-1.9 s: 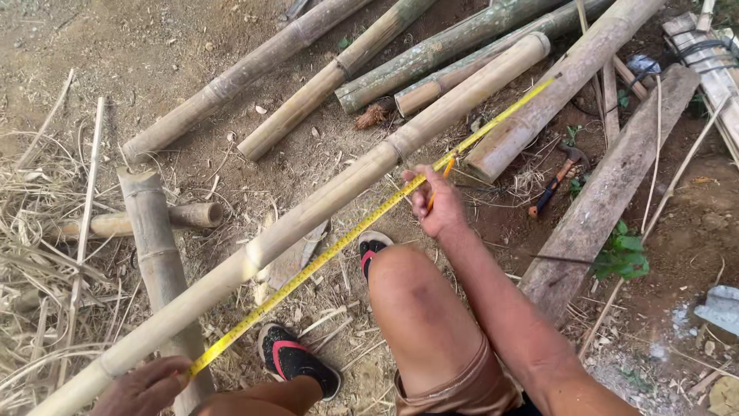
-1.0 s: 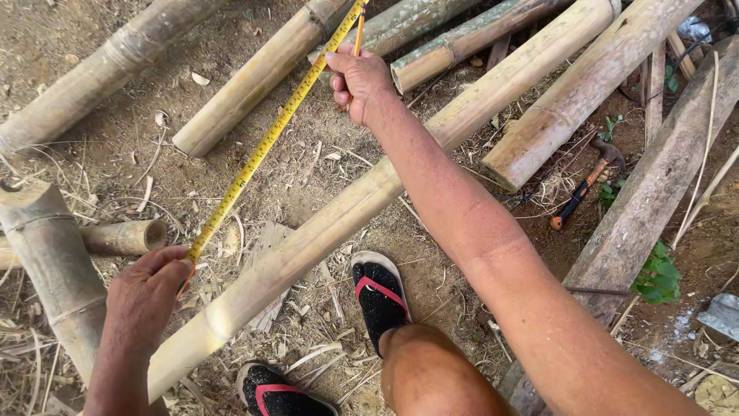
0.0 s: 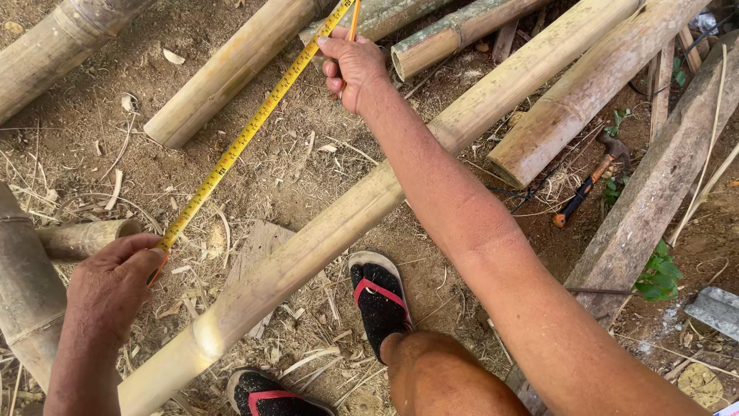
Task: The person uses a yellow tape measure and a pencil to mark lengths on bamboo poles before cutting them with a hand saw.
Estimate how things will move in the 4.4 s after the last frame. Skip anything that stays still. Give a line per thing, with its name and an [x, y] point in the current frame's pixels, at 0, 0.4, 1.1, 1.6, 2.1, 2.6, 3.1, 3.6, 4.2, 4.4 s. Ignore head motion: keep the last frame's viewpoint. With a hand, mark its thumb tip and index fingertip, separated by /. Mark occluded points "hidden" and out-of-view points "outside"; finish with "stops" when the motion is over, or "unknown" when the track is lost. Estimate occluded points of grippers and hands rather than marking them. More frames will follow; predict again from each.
yellow tape measure with orange case: [159, 257] [177, 220] [205, 142] [203, 132] [200, 120] [373, 218] [507, 311] outside outside outside
orange pencil: [354, 23] [387, 50] [533, 196] [500, 203] [483, 159] [499, 149] [591, 137] [697, 78] [705, 149] outside
left hand: [157, 250]/[161, 241] [169, 222]/[171, 213] [196, 149]/[201, 145] [214, 140]/[218, 145] [175, 138]/[176, 127] [393, 233]/[365, 189] [560, 370]/[525, 308] outside/[413, 372] [439, 404]/[410, 351] outside/[409, 362]
right hand: [323, 41]/[330, 32] [354, 65]/[356, 55] [534, 183]/[513, 182] [491, 184]/[481, 177] [456, 172]/[444, 158] [472, 157]/[456, 137] [550, 159]/[551, 140] [670, 70]/[656, 56] [672, 134]/[668, 134] [710, 134]/[705, 126]

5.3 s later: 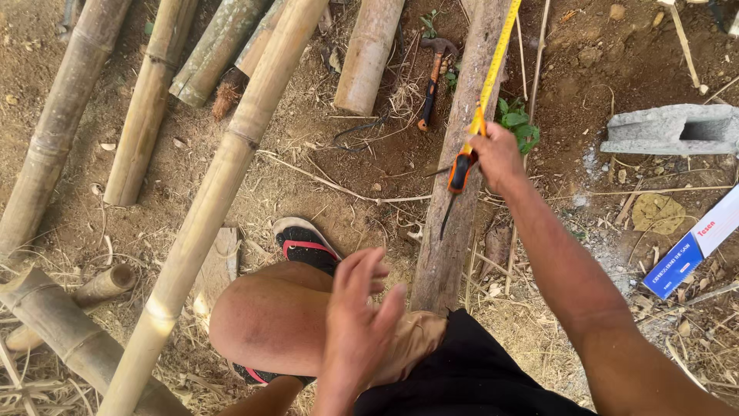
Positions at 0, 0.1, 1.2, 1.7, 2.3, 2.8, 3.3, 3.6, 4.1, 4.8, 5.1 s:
yellow tape measure with orange case: [461, 170] [473, 161] [458, 148] [419, 193] [419, 193] [419, 193] [419, 193] [419, 193] hidden hidden hidden
long pale bamboo pole: [165, 306] [165, 306] [165, 306] [165, 306] [165, 306] [165, 351] [176, 387] [180, 342] [192, 389] [167, 405] [169, 404]
left hand: [396, 292]/[380, 251] [342, 330]/[328, 293] unknown
right hand: [468, 138]/[468, 135] [482, 129]/[482, 124] [489, 118]/[493, 114] [435, 109]/[430, 107] [190, 262]/[181, 255] [199, 300]/[164, 278] [215, 341]/[188, 343] [216, 297]/[192, 297] [237, 348]/[208, 347] [217, 358]/[177, 358] [215, 352]/[173, 360]

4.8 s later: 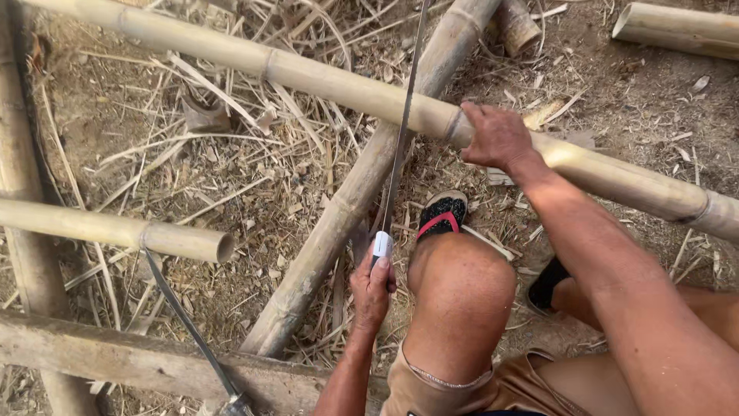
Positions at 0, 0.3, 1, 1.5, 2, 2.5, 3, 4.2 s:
hand saw with white and black handle: [400, 156] [397, 158] [379, 158] [378, 171] [387, 165] [391, 180] [387, 189] [388, 178]
long pale bamboo pole: [448, 122] [453, 124] [412, 128] [409, 119] [406, 130] [406, 129] [404, 131] [401, 136]
left hand: [383, 259]/[382, 239] [382, 256]/[381, 240] [372, 260]/[382, 256] [381, 260]/[368, 239] [382, 261]/[376, 243] [386, 278]/[377, 260] [380, 284]/[370, 265] [375, 281]/[370, 266]
right hand: [462, 156]/[466, 110] [470, 153]/[467, 107] [416, 148]/[429, 117] [402, 125]/[419, 113] [402, 126]/[427, 123] [404, 123]/[428, 119] [400, 126]/[423, 119] [400, 131]/[427, 128]

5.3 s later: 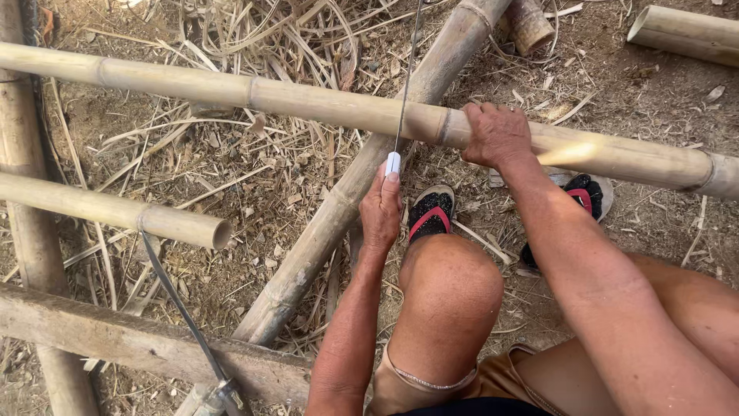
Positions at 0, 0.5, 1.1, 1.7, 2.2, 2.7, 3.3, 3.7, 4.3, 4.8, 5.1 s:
hand saw with white and black handle: [403, 110] [390, 181] [404, 97] [400, 99] [390, 198] [401, 104] [407, 88] [387, 193] [403, 96] [384, 194] [405, 100]
long pale bamboo pole: [439, 126] [440, 122] [438, 120] [438, 119] [443, 116] [436, 122] [445, 119] stops
left hand: [392, 175]/[386, 161] [373, 286]/[367, 266] [388, 173]/[382, 162] [388, 165]/[394, 167] [370, 304]/[361, 281] [384, 185]/[381, 173] [399, 151]/[398, 142] [367, 296]/[362, 276] [393, 155]/[389, 140] [359, 318]/[355, 290] [394, 162]/[391, 148]
right hand: [468, 156]/[470, 118] [466, 155]/[474, 118] [470, 151]/[472, 116] [468, 151]/[472, 116] [478, 143]/[479, 113] [469, 145]/[467, 115] [475, 142]/[476, 115] [474, 143]/[476, 108] [471, 136]/[473, 105] [476, 134]/[479, 101] [476, 140]/[478, 108]

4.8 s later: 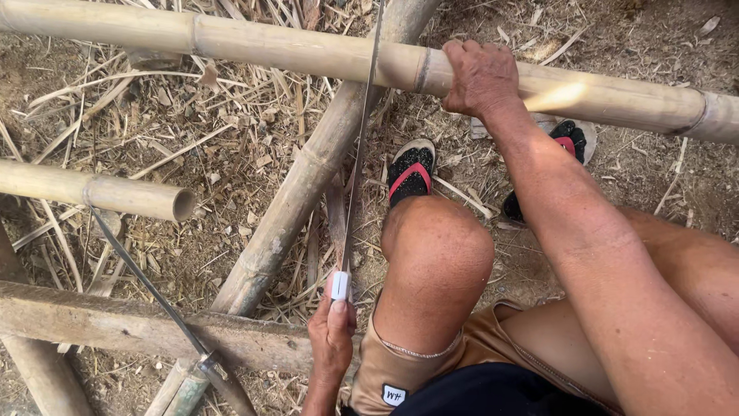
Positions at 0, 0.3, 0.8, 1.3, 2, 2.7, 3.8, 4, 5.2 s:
hand saw with white and black handle: [358, 168] [374, 61] [364, 133] [381, 78] [367, 153] [360, 173] [381, 69] [368, 141] [377, 61]
long pale bamboo pole: [418, 69] [419, 75] [416, 79] [415, 82] [411, 72] [407, 73] [411, 78] [406, 76] [406, 87]
left hand: [340, 298]/[335, 269] [366, 132]/[363, 116] [351, 240]/[346, 218] [373, 145]/[371, 130] [353, 250]/[356, 236] [349, 282]/[346, 260] [376, 129]/[373, 120] [357, 243]/[354, 225] [372, 118]/[379, 120]
right hand: [453, 95]/[456, 58] [454, 102]/[455, 66] [449, 106]/[448, 66] [430, 119]/[431, 60] [426, 104]/[434, 62] [422, 105]/[429, 59] [427, 106]/[427, 58] [420, 107]/[428, 60] [425, 114]/[428, 69]

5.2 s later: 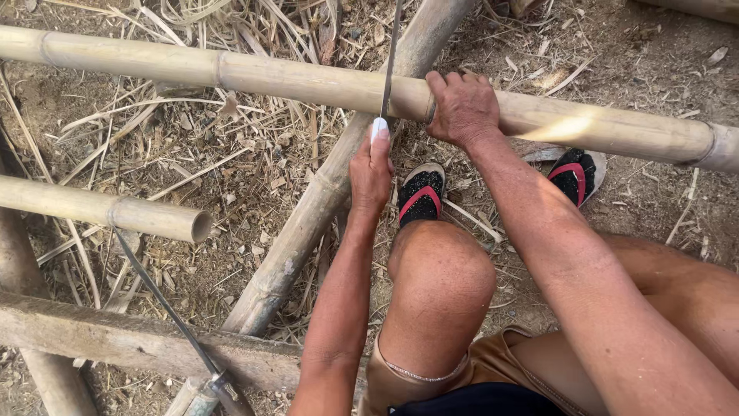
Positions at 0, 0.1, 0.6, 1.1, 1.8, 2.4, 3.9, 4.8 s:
hand saw with white and black handle: [389, 75] [394, 71] [376, 154] [373, 146] [388, 87] [390, 89] [403, 94] [378, 38]
long pale bamboo pole: [416, 99] [420, 97] [420, 80] [416, 74] [419, 89] [419, 90] [448, 60] [402, 97]
left hand: [382, 130]/[389, 132] [386, 134]/[388, 134] [365, 232]/[361, 219] [357, 242]/[366, 235] [384, 150]/[374, 134] [381, 153]/[374, 135] [381, 194]/[383, 182] [364, 140]/[372, 154]
right hand: [434, 126]/[438, 83] [433, 122]/[438, 82] [438, 97]/[448, 75] [430, 110]/[439, 60] [433, 121]/[441, 72] [433, 121]/[441, 73] [469, 81]/[472, 48] [420, 112]/[424, 78]

